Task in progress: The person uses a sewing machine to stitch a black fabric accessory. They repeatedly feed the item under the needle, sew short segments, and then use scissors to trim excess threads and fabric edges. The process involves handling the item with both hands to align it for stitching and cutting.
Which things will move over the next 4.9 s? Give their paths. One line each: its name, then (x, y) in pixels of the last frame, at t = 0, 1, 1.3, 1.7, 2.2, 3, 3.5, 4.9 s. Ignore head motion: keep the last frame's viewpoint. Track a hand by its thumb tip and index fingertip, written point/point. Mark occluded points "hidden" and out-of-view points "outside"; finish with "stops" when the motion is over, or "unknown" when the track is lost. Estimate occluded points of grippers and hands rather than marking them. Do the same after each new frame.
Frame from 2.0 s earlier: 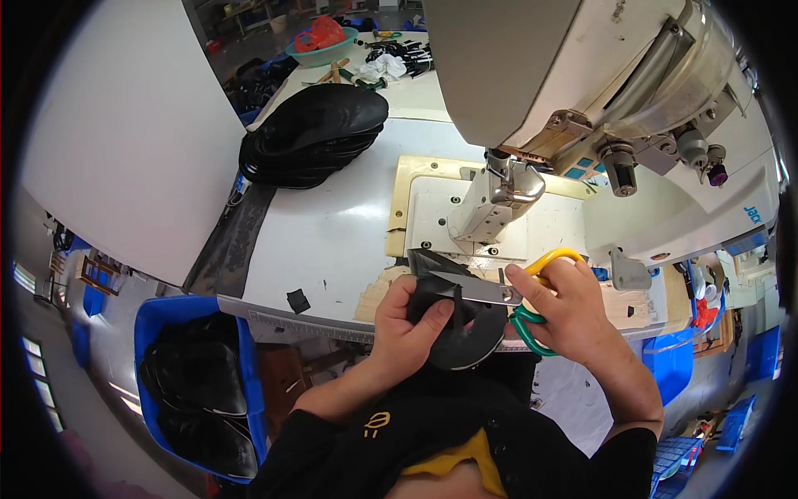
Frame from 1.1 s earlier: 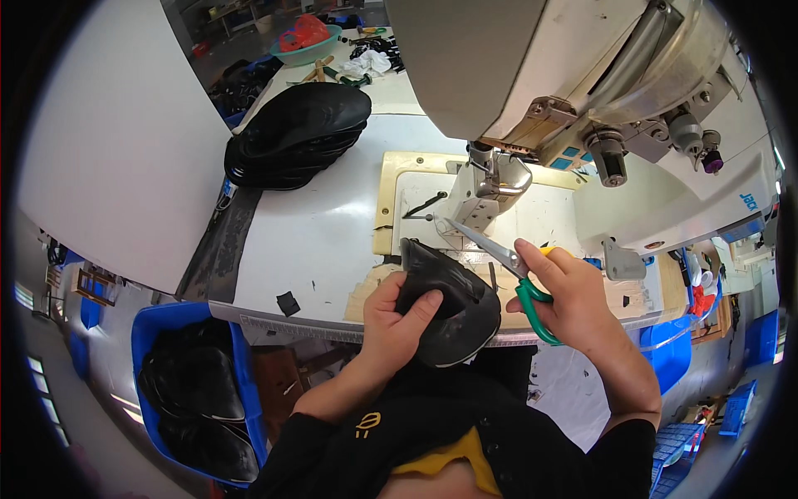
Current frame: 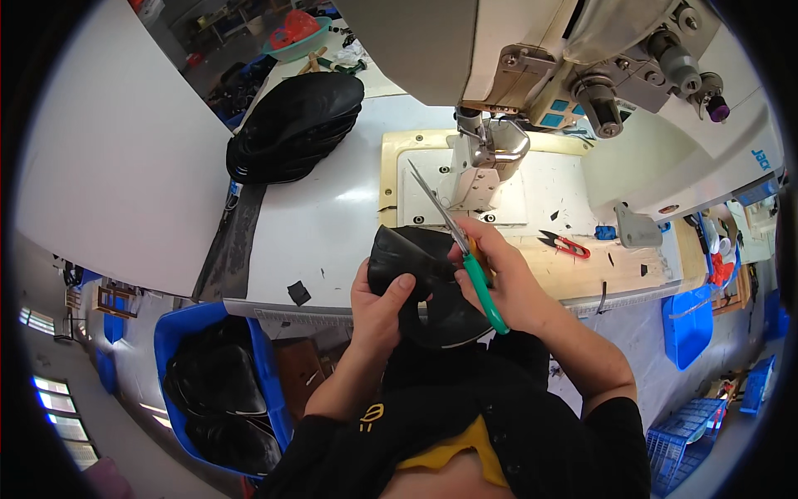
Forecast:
scissors with yellow and green handles: (465, 246) (479, 286) (479, 283) (474, 281) (478, 280) (481, 272) (488, 259) (525, 234)
black leather shoe upper: (430, 287) (427, 287) (428, 285) (433, 287) (448, 278) (447, 280) (449, 283) (448, 275)
left hand: (409, 274)/(401, 254) (394, 278)/(378, 258) (396, 276)/(380, 256) (416, 289)/(399, 270) (438, 300)/(429, 282) (433, 288)/(419, 264) (431, 278)/(416, 254) (408, 252)/(409, 243)
right hand: (456, 282)/(451, 225) (483, 322)/(478, 263) (485, 317)/(479, 262) (487, 313)/(477, 258) (496, 319)/(482, 261) (490, 310)/(484, 254) (491, 302)/(488, 244) (528, 260)/(525, 220)

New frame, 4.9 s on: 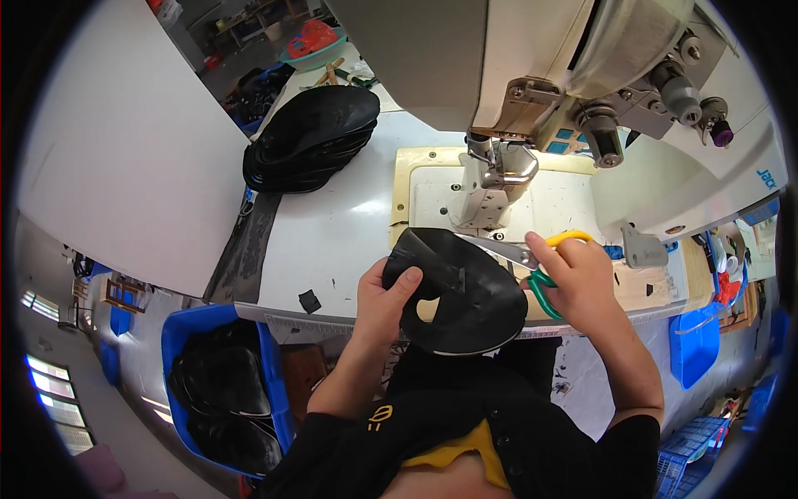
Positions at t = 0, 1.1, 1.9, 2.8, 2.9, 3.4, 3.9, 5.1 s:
scissors with yellow and green handles: (527, 258) (671, 268) hidden hidden hidden (673, 269) stops
black leather shoe upper: (455, 292) (336, 166) (312, 122) (302, 126) (299, 123) stops
black shoe upper with flower studs: hidden hidden (502, 99) (497, 84) (502, 73) (586, 212) (534, 239) (526, 229)
left hand: (418, 268)/(420, 258) (305, 90)/(302, 93) (349, 158)/(336, 135) (336, 163)/(337, 138) (350, 164)/(346, 139) (381, 184)/(377, 165) (500, 257)/(495, 210) (474, 213)/(489, 202)
right hand: (534, 279)/(533, 241) (674, 271)/(682, 270) (545, 163)/(544, 161) (523, 93)/(518, 73) (527, 75)/(525, 53) (660, 164)/(642, 157) (463, 283)/(461, 248) (548, 215)/(530, 191)

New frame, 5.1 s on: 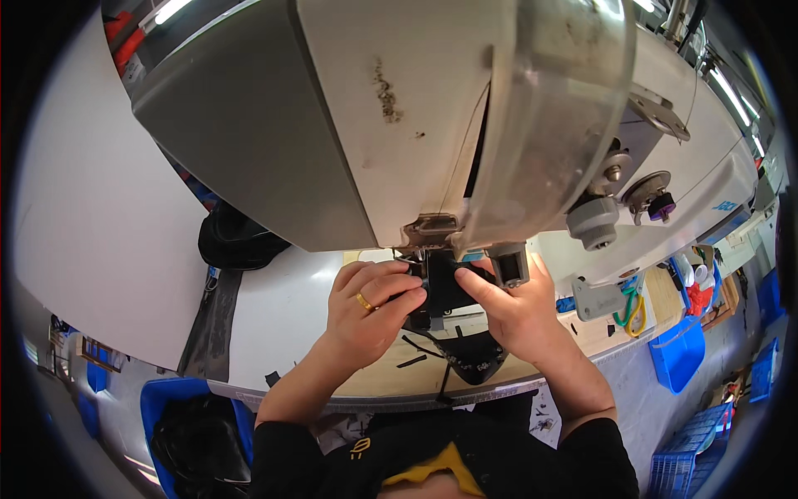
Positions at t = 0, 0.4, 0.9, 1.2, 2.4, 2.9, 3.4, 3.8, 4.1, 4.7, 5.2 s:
black shoe upper with flower studs: (459, 318) (461, 318) (459, 320) (460, 317) (467, 315) (465, 316) (455, 306) (415, 292) (415, 296) (412, 283) (436, 281)
left hand: (412, 302)/(422, 294) (413, 302)/(421, 295) (410, 305)/(421, 300) (411, 295)/(423, 286) (426, 282)/(421, 277) (424, 273)/(422, 266) (404, 215)/(408, 202) (390, 258)/(386, 250) (381, 255)/(380, 247) (377, 261)/(381, 251) (413, 309)/(425, 305)
right hand: (485, 295)/(464, 277) (487, 293)/(460, 275) (483, 294)/(466, 276) (484, 272)/(461, 257) (488, 256)/(483, 253) (485, 251)/(475, 251) (475, 240)/(460, 232) (449, 271)/(441, 256) (446, 277)/(440, 261) (420, 324)/(415, 294) (472, 298)/(452, 277)

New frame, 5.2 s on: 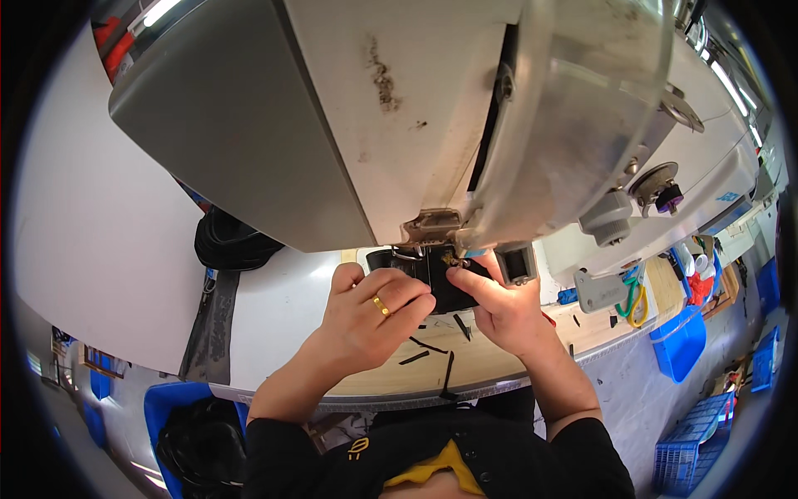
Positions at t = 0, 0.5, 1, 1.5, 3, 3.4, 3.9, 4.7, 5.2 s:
black shoe upper with flower studs: (436, 277) (431, 268) (437, 263) (439, 255) (239, 234) stops
black shoe upper with flower studs: hidden hidden hidden hidden (452, 141) (463, 141) (477, 177) (473, 354) (457, 350)
left hand: (413, 306)/(426, 303) (415, 295)/(424, 282) (405, 287)/(419, 274) (398, 261)/(406, 259) (359, 288)/(355, 272) (356, 287)/(353, 273) (349, 273)/(348, 263) (426, 307)/(410, 288) (435, 346)/(443, 331)
right hand: (474, 293)/(453, 273) (489, 270)/(452, 254) (487, 260)/(459, 245) (485, 257)/(472, 245) (474, 150)/(473, 141) (489, 154)/(484, 143) (581, 170)/(581, 157) (509, 351)/(525, 316) (486, 347)/(471, 328)

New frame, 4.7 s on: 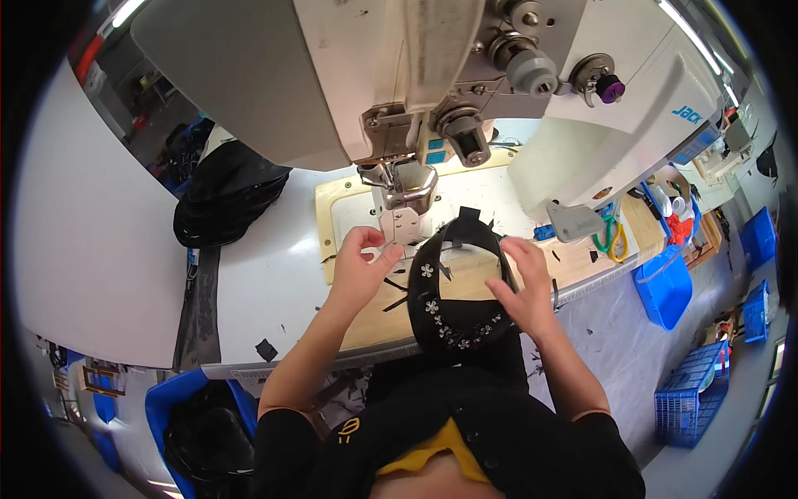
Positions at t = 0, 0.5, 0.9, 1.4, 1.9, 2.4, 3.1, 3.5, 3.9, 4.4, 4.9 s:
black shoe upper with flower studs: (456, 293) (437, 277) (430, 243) (430, 240) (434, 241) (436, 234) (434, 239) (436, 241) (413, 231) (389, 225) (388, 223)
left hand: (404, 250)/(386, 235) (415, 278)/(420, 258) (391, 229)/(395, 214) (378, 228)/(396, 212) (383, 238)/(401, 226) (379, 231)/(395, 212) (394, 215)/(390, 202) (383, 206)/(376, 193) (359, 171)/(361, 162) (351, 193)/(343, 195) (336, 196)/(337, 177)
right hand: (491, 287)/(503, 249) (465, 272)/(447, 249) (458, 223)/(433, 200) (458, 214)/(429, 196) (458, 215)/(431, 193) (460, 198)/(430, 180) (449, 181)/(439, 169) (447, 184)/(438, 176) (442, 185)/(433, 176) (418, 205)/(410, 189) (408, 221)/(411, 193)

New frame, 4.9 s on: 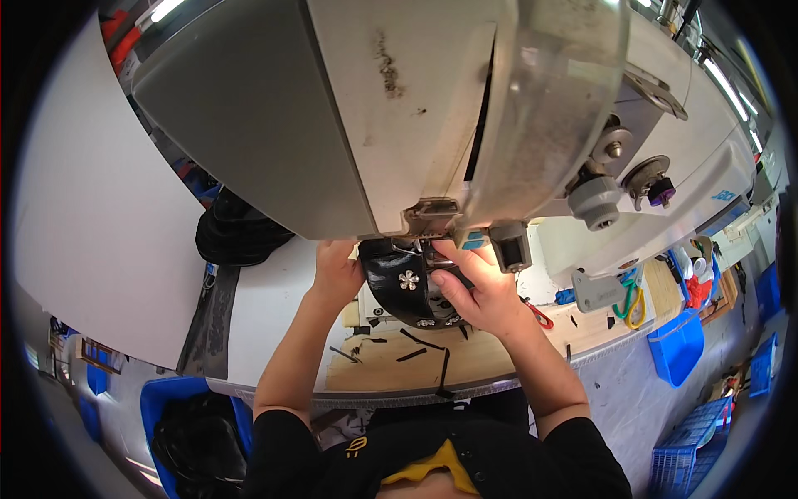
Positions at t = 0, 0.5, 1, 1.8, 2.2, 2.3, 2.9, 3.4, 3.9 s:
black shoe upper with flower studs: (411, 282) (426, 271) (428, 268) (428, 271) (428, 268) (429, 267) (432, 256) (428, 248) (324, 244)
left hand: (362, 244)/(365, 227) (411, 305)/(419, 299) (410, 296)/(423, 285) (406, 290)/(417, 283) (405, 285)/(419, 274) (402, 283)/(420, 273) (401, 271)/(416, 264) (385, 239)/(392, 232) (286, 236)/(303, 236)
right hand: (432, 284)/(438, 257) (461, 296)/(442, 272) (465, 282)/(443, 262) (469, 273)/(444, 254) (470, 267)/(443, 248) (472, 266)/(445, 248) (484, 259)/(456, 243) (481, 251)/(470, 240) (497, 266)/(488, 256)

